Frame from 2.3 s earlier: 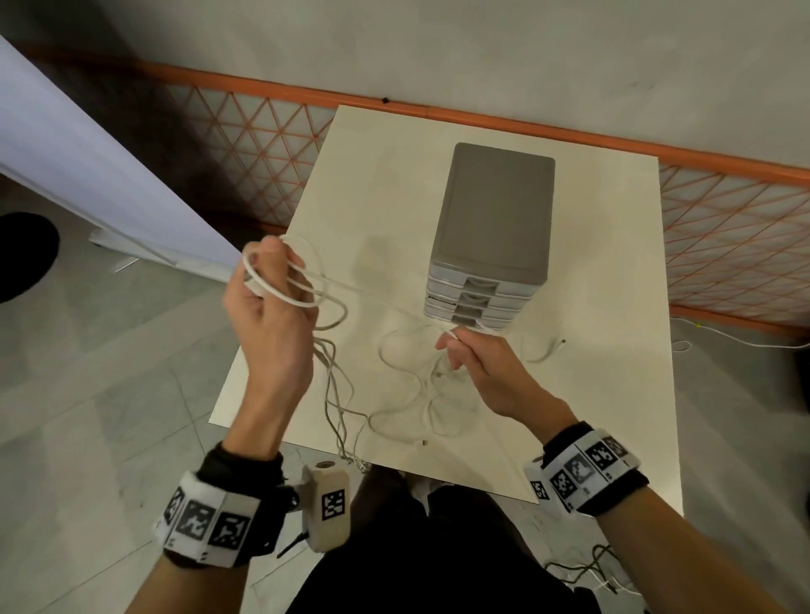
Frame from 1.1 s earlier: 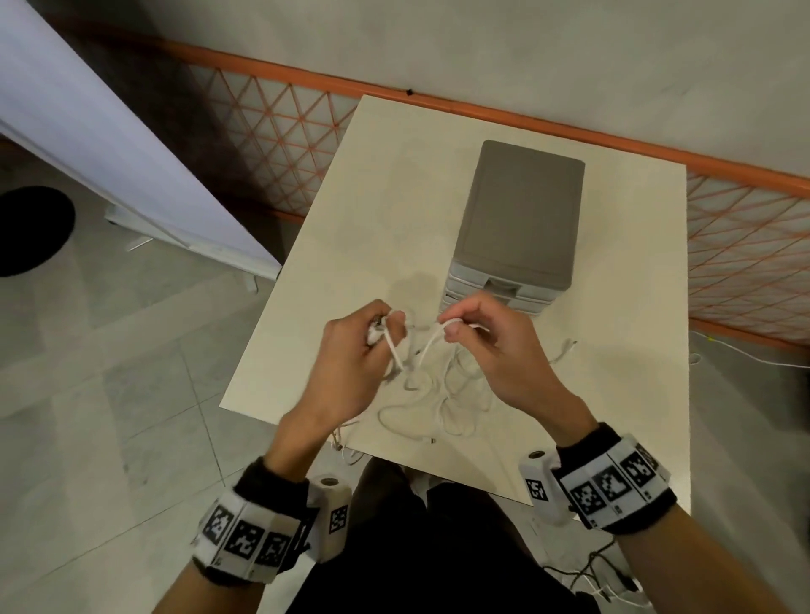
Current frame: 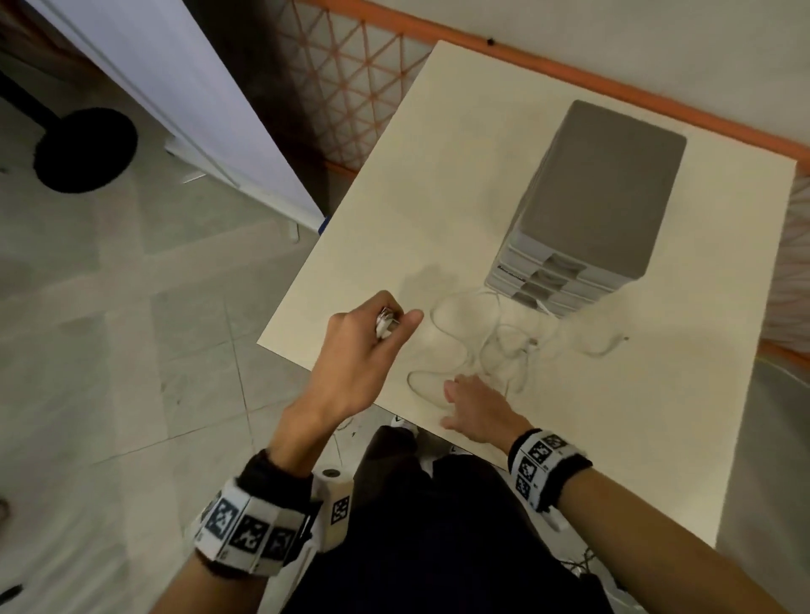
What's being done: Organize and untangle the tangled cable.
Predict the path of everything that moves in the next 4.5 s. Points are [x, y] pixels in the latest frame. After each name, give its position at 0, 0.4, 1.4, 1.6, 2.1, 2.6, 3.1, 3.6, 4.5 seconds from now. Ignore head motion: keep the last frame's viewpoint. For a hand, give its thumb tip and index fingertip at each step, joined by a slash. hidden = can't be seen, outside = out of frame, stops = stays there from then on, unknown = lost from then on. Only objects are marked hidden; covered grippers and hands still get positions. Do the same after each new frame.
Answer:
bunch of white cables: [386, 327] [423, 315] [489, 328] [452, 321] [429, 313] [488, 311] [438, 292] [465, 314] [361, 291]
left hand: [418, 310]/[397, 336] [463, 302]/[441, 320] [512, 249]/[516, 272] [461, 211]/[465, 247] [424, 211]/[429, 242] [522, 316]/[519, 310] [466, 277]/[466, 287] [502, 309]/[505, 288] [367, 208]/[370, 239]
right hand: [446, 418]/[452, 401] [463, 385]/[464, 388] [494, 322]/[527, 276] [478, 354]/[473, 363] [511, 350]/[514, 374] [540, 308]/[538, 340] [519, 329]/[516, 349] [522, 309]/[515, 330] [548, 345]/[540, 341]

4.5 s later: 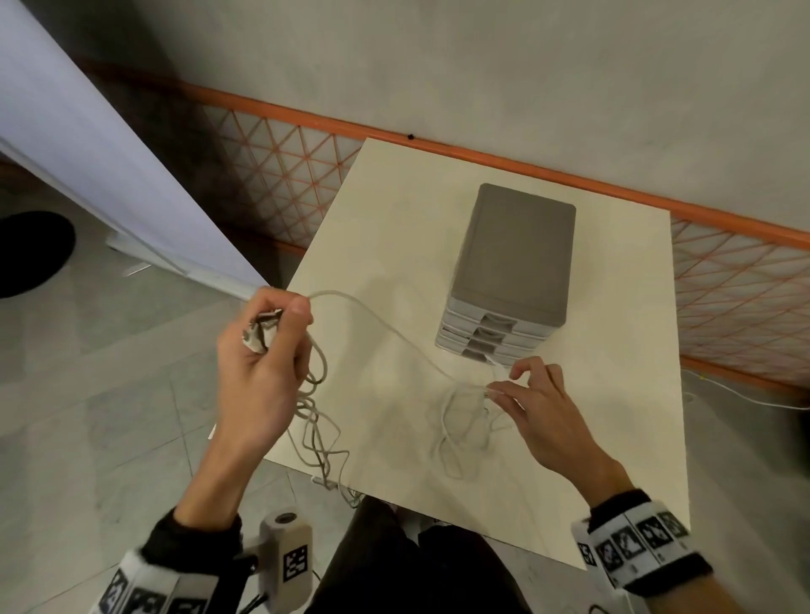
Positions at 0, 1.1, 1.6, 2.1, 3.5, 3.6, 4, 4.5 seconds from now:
bunch of white cables: [308, 373] [119, 585] [403, 389] [423, 376] [431, 377] [417, 384] [391, 398] [402, 366]
left hand: [301, 302]/[305, 330] [48, 499]/[41, 530] [432, 374]/[412, 402] [445, 349]/[441, 378] [436, 308]/[442, 331] [398, 293]/[410, 326] [368, 281]/[379, 315] [449, 350]/[429, 364]
right hand: [495, 397]/[489, 394] [269, 517]/[271, 505] [438, 421]/[433, 418] [497, 396]/[504, 397] [448, 374]/[443, 381] [440, 388]/[436, 396] [457, 415]/[456, 439] [468, 417]/[459, 440]

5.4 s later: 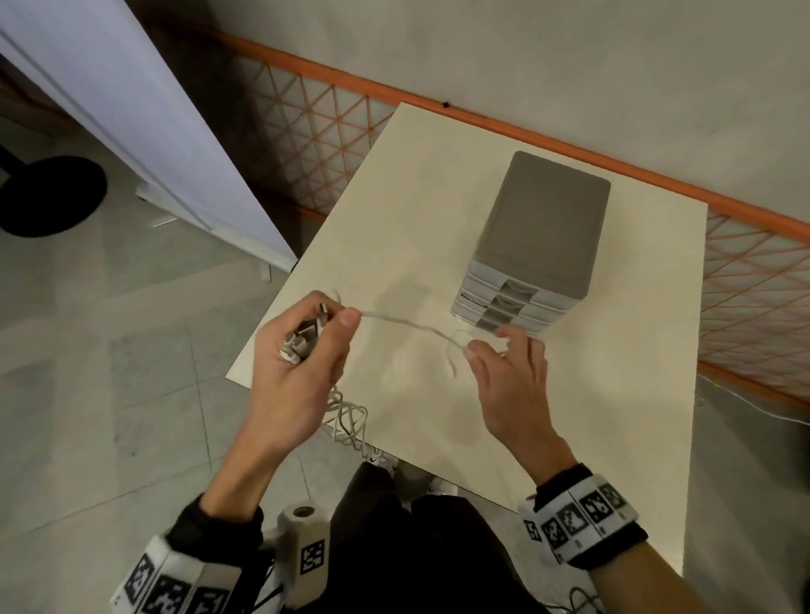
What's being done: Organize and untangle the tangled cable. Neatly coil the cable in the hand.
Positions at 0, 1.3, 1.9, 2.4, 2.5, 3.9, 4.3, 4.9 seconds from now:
bunch of white cables: [316, 354] [207, 369] [400, 342] [462, 316] [470, 316] [469, 312] [477, 295] [488, 313]
left hand: [351, 313]/[345, 347] [213, 328]/[224, 378] [383, 240]/[398, 283] [461, 244]/[476, 248] [463, 247]/[479, 245] [465, 204]/[462, 243] [462, 176]/[460, 217] [540, 282]/[527, 267]
right hand: [476, 357]/[472, 359] [234, 473]/[228, 443] [403, 347]/[398, 354] [471, 315]/[462, 353] [476, 320]/[472, 357] [482, 370]/[484, 326] [516, 356]/[512, 310] [503, 326]/[533, 361]

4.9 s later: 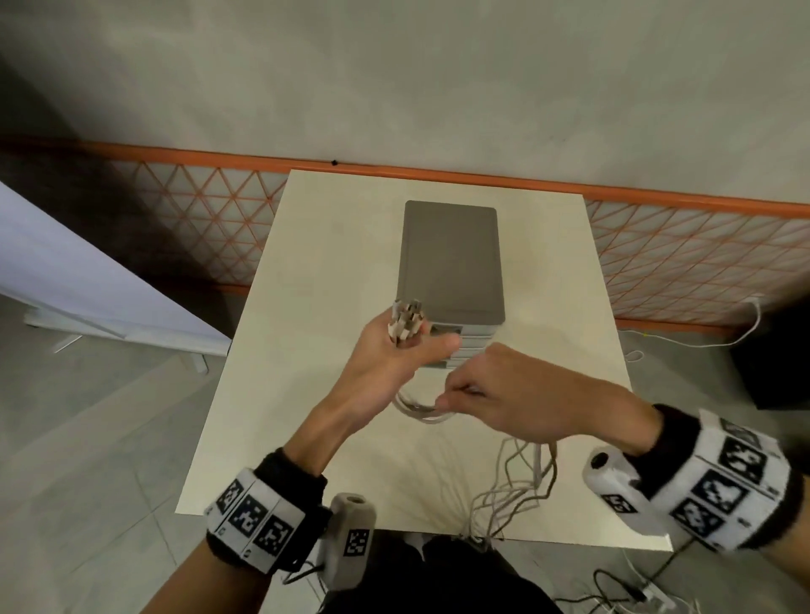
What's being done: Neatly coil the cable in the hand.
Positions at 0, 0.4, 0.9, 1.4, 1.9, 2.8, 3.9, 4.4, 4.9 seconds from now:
bunch of white cables: [415, 386] [440, 357] [433, 375] [431, 363] [427, 345] [425, 387] [404, 399] [385, 376] [368, 371]
left hand: [453, 341]/[434, 337] [460, 392]/[450, 354] [440, 393]/[459, 383] [448, 365]/[451, 375] [423, 328]/[433, 366] [422, 344]/[434, 370] [391, 328]/[391, 352] [372, 315]/[374, 337] [364, 309]/[363, 330]
right hand: [431, 394]/[470, 415] [446, 365]/[445, 353] [456, 340]/[469, 379] [449, 335]/[464, 369] [458, 359]/[444, 391] [427, 414]/[425, 405] [421, 438]/[420, 452] [417, 418]/[421, 431] [442, 442]/[415, 396]

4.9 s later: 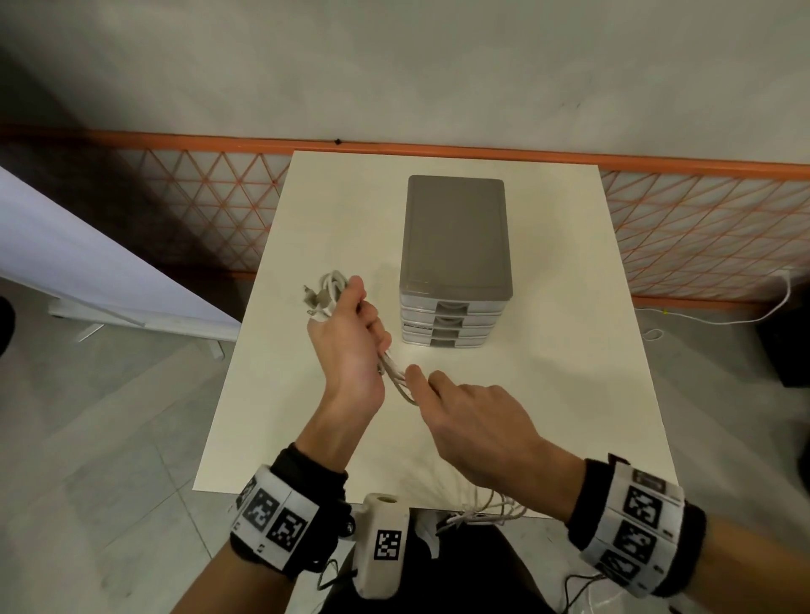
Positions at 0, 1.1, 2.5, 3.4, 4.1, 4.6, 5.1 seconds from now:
bunch of white cables: [370, 348] [359, 349] [384, 340] [416, 344] [433, 338] [433, 344] [395, 315]
left hand: [363, 285]/[362, 305] [340, 277]/[335, 298] [409, 293]/[389, 313] [421, 367]/[447, 346] [456, 342]/[451, 351] [462, 335]/[446, 360] [406, 289]/[400, 330]
right hand: [447, 418]/[419, 373] [434, 401]/[410, 368] [420, 376]/[433, 393] [430, 333]/[447, 363] [446, 294]/[481, 316] [424, 284]/[439, 289] [443, 310]/[424, 336]

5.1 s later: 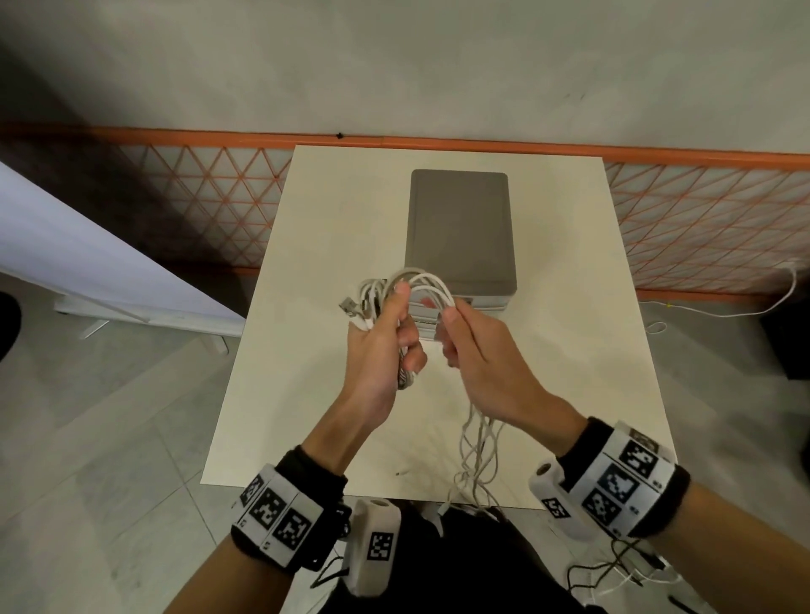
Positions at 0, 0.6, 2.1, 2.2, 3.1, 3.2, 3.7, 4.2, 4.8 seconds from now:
bunch of white cables: [400, 310] [390, 314] [357, 308] [349, 305] [339, 298] [345, 301] [326, 310] [386, 319] [439, 356]
left hand: [411, 285]/[405, 325] [425, 291]/[426, 319] [373, 267]/[368, 312] [361, 261]/[359, 302] [363, 266]/[360, 305] [375, 274]/[370, 311] [354, 282]/[346, 313] [436, 307]/[400, 343] [456, 414]/[454, 364]
right hand: [448, 306]/[429, 331] [413, 352]/[399, 329] [424, 376]/[412, 355] [432, 384]/[416, 364] [429, 381]/[410, 347] [440, 383]/[420, 361] [453, 392]/[419, 361] [437, 389]/[432, 399] [439, 391]/[445, 347]

